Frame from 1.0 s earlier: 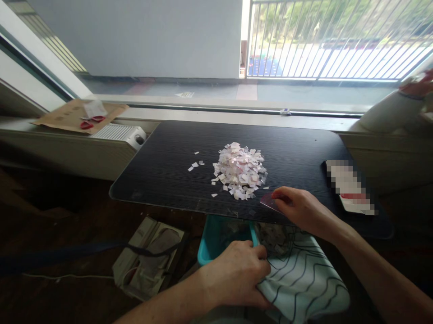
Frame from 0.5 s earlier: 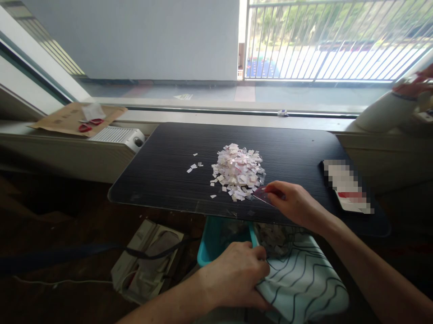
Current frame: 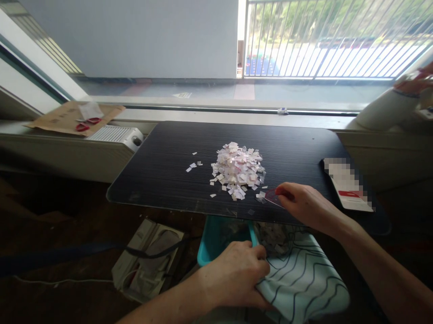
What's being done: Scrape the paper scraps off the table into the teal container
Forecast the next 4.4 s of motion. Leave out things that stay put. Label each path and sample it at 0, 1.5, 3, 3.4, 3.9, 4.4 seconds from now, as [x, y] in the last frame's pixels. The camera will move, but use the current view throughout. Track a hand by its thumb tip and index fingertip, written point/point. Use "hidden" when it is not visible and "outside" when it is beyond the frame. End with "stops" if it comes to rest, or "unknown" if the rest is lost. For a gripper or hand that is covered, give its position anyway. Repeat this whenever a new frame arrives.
translucent pink plastic scraper: [273, 197] [274, 189] [258, 210] [249, 217] [257, 217] [274, 183]
left hand: [274, 315]/[259, 281] [277, 315]/[259, 280] [283, 319]/[261, 281] [287, 319]/[267, 280] [282, 317]/[263, 280] [274, 305]/[255, 276]
right hand: [280, 196]/[276, 199] [281, 189]/[275, 189] [269, 206]/[265, 207] [261, 212]/[255, 214] [267, 212]/[260, 214] [280, 185]/[275, 186]

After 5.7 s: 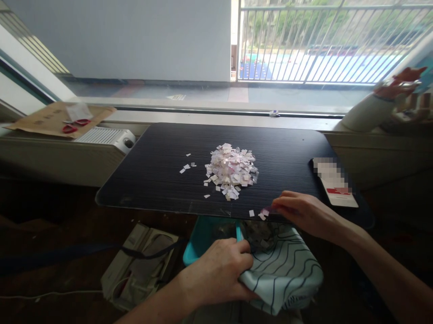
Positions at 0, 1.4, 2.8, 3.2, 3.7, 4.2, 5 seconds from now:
translucent pink plastic scraper: [269, 211] [241, 192] [248, 197] [240, 202] [241, 205] [247, 207] [249, 206]
teal plastic container: [213, 243] [220, 242] [220, 242] [219, 242] [219, 241] [220, 242] [229, 242]
container covered with striped mint cloth: [278, 263] [290, 262] [287, 259] [287, 260] [287, 258] [289, 261] [301, 267]
left hand: [257, 297]/[243, 277] [269, 316]/[251, 279] [269, 315]/[251, 278] [269, 313]/[250, 277] [269, 314]/[249, 278] [270, 316]/[250, 278] [283, 317]/[262, 281]
right hand: [279, 207]/[273, 210] [250, 193]/[245, 194] [252, 196]/[248, 198] [248, 200]/[242, 201] [248, 202]/[242, 205] [255, 205]/[250, 209] [256, 207]/[250, 208]

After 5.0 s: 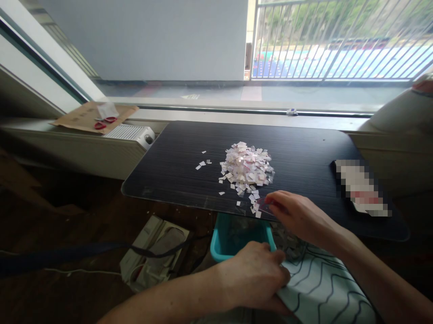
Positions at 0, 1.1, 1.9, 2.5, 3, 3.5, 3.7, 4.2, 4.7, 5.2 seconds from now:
translucent pink plastic scraper: [265, 205] [261, 196] [265, 193] [260, 204] [261, 209] [249, 201] [256, 199] [243, 198] [237, 186] [228, 196]
teal plastic container: [242, 239] [242, 239] [241, 240] [240, 239] [241, 239] [236, 238] [235, 237] [236, 237] [229, 236] [221, 235]
container covered with striped mint cloth: [319, 274] [317, 269] [316, 270] [315, 270] [315, 270] [309, 267] [308, 265] [308, 266] [300, 263] [290, 261]
left hand: [299, 322]/[276, 283] [297, 321]/[275, 281] [295, 321]/[273, 282] [294, 320]/[273, 281] [292, 320]/[273, 282] [285, 320]/[267, 279] [284, 319]/[266, 279] [284, 318]/[266, 280] [272, 305]/[258, 280] [262, 302]/[248, 277]
right hand: [272, 206]/[265, 207] [268, 200]/[261, 201] [272, 194]/[267, 195] [269, 201]/[263, 202] [270, 208]/[263, 209] [259, 202]/[254, 205] [262, 197]/[256, 198] [252, 197]/[247, 200] [244, 183]/[242, 187] [234, 191]/[230, 194]

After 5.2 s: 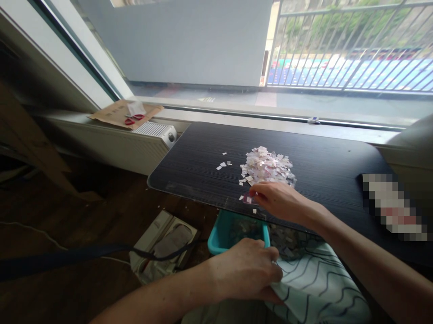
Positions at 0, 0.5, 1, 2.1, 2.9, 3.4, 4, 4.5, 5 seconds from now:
translucent pink plastic scraper: [249, 197] [249, 192] [258, 212] [302, 192] [281, 198] [281, 193] [268, 201] [279, 208] [277, 192]
teal plastic container: [239, 235] [239, 235] [240, 236] [255, 242] [257, 242] [255, 242] [258, 242] [255, 241] [250, 239]
container covered with striped mint cloth: [313, 271] [314, 273] [316, 274] [329, 282] [330, 274] [327, 274] [333, 276] [328, 274] [321, 269]
left hand: [283, 309]/[267, 281] [284, 309]/[268, 280] [285, 308]/[270, 280] outside/[282, 297] [292, 303]/[283, 295] [290, 302]/[282, 295] [294, 307]/[284, 300] [296, 313]/[282, 295] [293, 315]/[276, 286]
right hand: [256, 193]/[251, 196] [257, 193]/[251, 194] [268, 208]/[261, 210] [315, 195]/[304, 192] [293, 197]/[285, 195] [290, 196]/[282, 194] [279, 204]/[271, 203] [289, 208]/[281, 208] [288, 196]/[280, 195]

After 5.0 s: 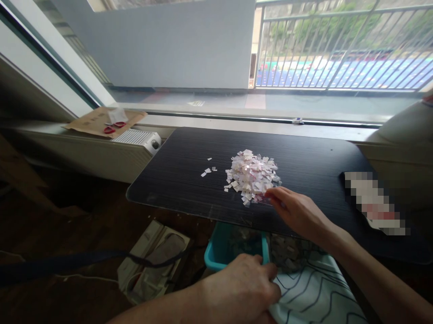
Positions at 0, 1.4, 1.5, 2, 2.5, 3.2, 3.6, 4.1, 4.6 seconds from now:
translucent pink plastic scraper: [262, 198] [252, 200] [255, 194] [254, 195] [257, 204] [263, 217] [279, 197] [272, 188] [287, 196]
teal plastic container: [237, 249] [241, 250] [240, 250] [240, 251] [242, 250] [239, 254] [216, 256] [216, 253] [219, 252]
container covered with striped mint cloth: [309, 277] [316, 282] [315, 282] [315, 282] [318, 282] [308, 279] [282, 271] [282, 270] [285, 273]
left hand: outside/[265, 300] outside/[268, 306] outside/[268, 307] outside/[269, 307] outside/[269, 309] [273, 318]/[263, 311] [251, 302]/[239, 307] [245, 300]/[239, 295] [249, 300]/[243, 296]
right hand: [273, 201]/[266, 201] [263, 198]/[255, 198] [263, 196]/[256, 195] [265, 194]/[258, 193] [266, 208]/[259, 206] [276, 216]/[267, 216] [287, 197]/[282, 195] [284, 193]/[276, 190] [299, 196]/[290, 194]

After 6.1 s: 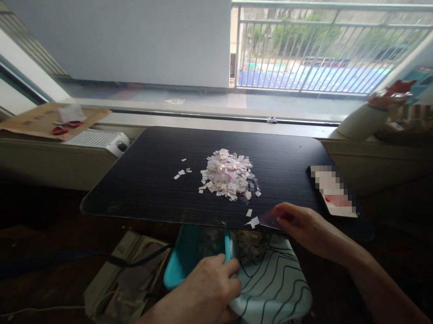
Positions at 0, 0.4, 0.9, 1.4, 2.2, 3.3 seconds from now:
translucent pink plastic scraper: [269, 219] [261, 217] [264, 214] [266, 196] [265, 198] [264, 194]
right hand: [279, 214]/[274, 214] [270, 216]/[266, 217] [274, 213]/[270, 212] [274, 198]/[268, 196] [273, 198]/[267, 198] [271, 196]/[264, 195]

